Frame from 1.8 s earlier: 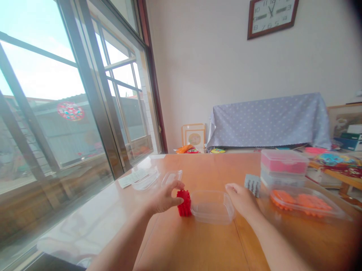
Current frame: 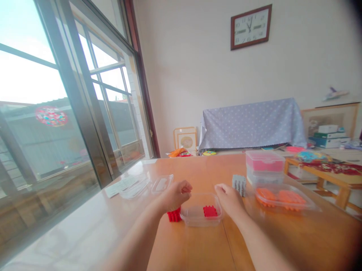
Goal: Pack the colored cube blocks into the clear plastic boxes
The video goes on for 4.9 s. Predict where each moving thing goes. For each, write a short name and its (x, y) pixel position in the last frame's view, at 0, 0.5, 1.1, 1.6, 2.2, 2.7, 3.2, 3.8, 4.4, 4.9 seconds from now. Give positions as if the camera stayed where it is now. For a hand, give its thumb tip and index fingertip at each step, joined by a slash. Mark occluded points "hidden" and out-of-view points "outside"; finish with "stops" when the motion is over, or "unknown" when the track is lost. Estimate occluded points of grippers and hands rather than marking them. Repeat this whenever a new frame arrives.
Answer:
red toothed block piece: (172, 201) (173, 202) (202, 202) (210, 211) (210, 211) (210, 211) (210, 211) hidden hidden hidden
red toothed block piece: hidden hidden hidden (172, 201) (173, 202) (173, 202) (182, 196) (209, 208) (209, 209) (210, 211)
left hand: (189, 196)/(192, 192) (170, 211)/(174, 195) (202, 211)/(202, 199) (203, 209)/(205, 203) (197, 204)/(200, 201) (169, 211)/(173, 195) (180, 203)/(182, 193) (207, 215)/(207, 203) (207, 216)/(205, 206) (205, 203)/(203, 199)

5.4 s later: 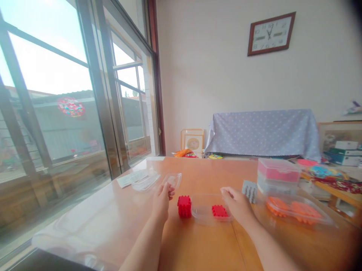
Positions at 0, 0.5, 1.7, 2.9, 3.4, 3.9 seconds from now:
red toothed block piece: (184, 200) (179, 202) (205, 198) (208, 213) stops
red toothed block piece: hidden hidden (183, 202) (183, 202) (181, 202) (202, 196)
left hand: (169, 182)/(172, 187) (172, 185)/(176, 193) stops
right hand: (223, 191)/(220, 192) (189, 204)/(186, 195) (213, 207)/(207, 197) (194, 200)/(194, 194) (182, 213)/(185, 205) (207, 203)/(201, 194)

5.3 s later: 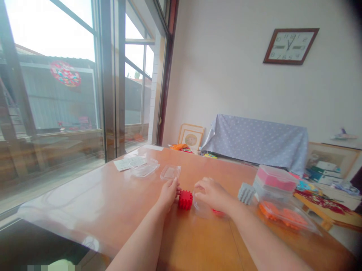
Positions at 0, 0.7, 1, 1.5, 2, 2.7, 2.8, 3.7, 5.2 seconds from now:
red toothed block piece: (186, 196) (186, 194) (207, 192) (218, 202) (218, 202) hidden hidden (218, 209) (218, 209)
red toothed block piece: hidden hidden (186, 197) (186, 197) (186, 197) (185, 197) (185, 197) (201, 205) (201, 205)
red toothed block piece: hidden hidden hidden hidden hidden hidden hidden (186, 198) (201, 192)
right hand: (198, 195)/(196, 189) (185, 200)/(188, 194) (205, 198)/(205, 190) (226, 207)/(220, 198) (218, 200)/(216, 195) (187, 203)/(191, 199) (187, 203)/(190, 199) (208, 207)/(202, 197) (203, 200)/(200, 189)

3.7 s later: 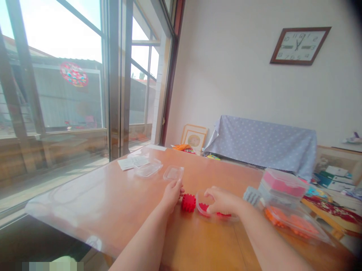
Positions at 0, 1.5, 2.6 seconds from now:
red toothed block piece: (189, 199) (205, 194) (205, 205)
right hand: (212, 210)/(206, 199) (207, 203)/(204, 192) (207, 202)/(202, 202)

